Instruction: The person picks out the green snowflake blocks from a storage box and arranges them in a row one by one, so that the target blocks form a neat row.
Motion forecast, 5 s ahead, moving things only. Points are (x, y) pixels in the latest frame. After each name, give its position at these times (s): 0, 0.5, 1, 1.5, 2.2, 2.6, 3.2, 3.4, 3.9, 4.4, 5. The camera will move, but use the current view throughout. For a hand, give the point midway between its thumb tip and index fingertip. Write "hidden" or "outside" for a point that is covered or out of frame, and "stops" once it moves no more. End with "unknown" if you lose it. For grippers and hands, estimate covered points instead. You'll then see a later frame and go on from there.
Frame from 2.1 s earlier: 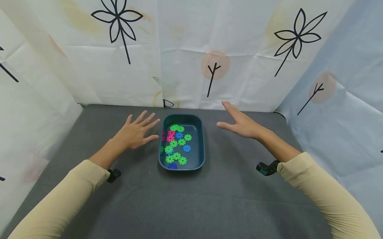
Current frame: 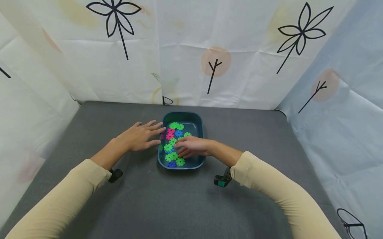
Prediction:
green snowflake block: (169, 158) (167, 158) (164, 160) (163, 161) (166, 162) (170, 158) (189, 145) (198, 139) (214, 131) (215, 140) (214, 141)
right hand: (173, 146) (167, 148) (161, 152) (161, 154) (164, 159) (168, 154) (188, 140) (199, 135) (216, 129) (217, 139) (217, 139)

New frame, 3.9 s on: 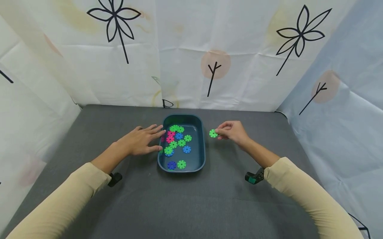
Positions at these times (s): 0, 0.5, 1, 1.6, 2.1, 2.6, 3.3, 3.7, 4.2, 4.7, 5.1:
green snowflake block: (214, 133) (215, 142) stops
green snowflake block: (181, 164) (181, 164) (181, 164) (181, 164) (181, 164) (181, 164) (175, 169) (171, 169) (168, 167) (172, 166) (185, 156)
right hand: (216, 131) (218, 141) (218, 141) (213, 124) (192, 133) (179, 151) (171, 157) (168, 160) (164, 164) (169, 162) (183, 151)

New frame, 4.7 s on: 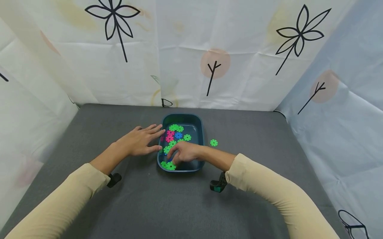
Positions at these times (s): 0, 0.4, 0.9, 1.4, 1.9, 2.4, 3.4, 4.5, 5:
green snowflake block: (171, 166) (184, 156) (206, 141) (221, 131) (223, 142) stops
right hand: (169, 161) (182, 150) (207, 136) (224, 129) (226, 139) (226, 141) (225, 136) (190, 135) (175, 149)

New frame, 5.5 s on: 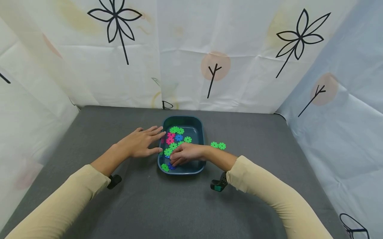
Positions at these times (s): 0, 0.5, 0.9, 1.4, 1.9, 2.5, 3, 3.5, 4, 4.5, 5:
green snowflake block: (165, 167) (164, 167) (164, 167) (165, 166) (168, 163) (192, 143) (215, 130) (229, 138) (231, 146) stops
right hand: (168, 159) (162, 164) (161, 166) (162, 165) (167, 160) (193, 139) (218, 127) (233, 137) (234, 145) stops

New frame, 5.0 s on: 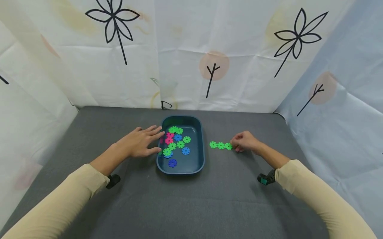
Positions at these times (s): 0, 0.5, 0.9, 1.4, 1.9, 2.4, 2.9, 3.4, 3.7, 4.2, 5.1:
right hand: (231, 143) (222, 127) (203, 123) (180, 136) (169, 147) (165, 151) (161, 153) (161, 154) (161, 153) (163, 151) (171, 145)

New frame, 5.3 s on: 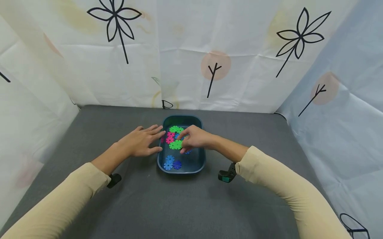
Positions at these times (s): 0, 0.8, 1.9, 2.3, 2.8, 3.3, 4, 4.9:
green snowflake block: (178, 144) (225, 135) (238, 146) stops
right hand: (179, 143) (228, 133) (240, 146) (240, 145) (239, 139) (224, 121) (185, 130) (170, 142)

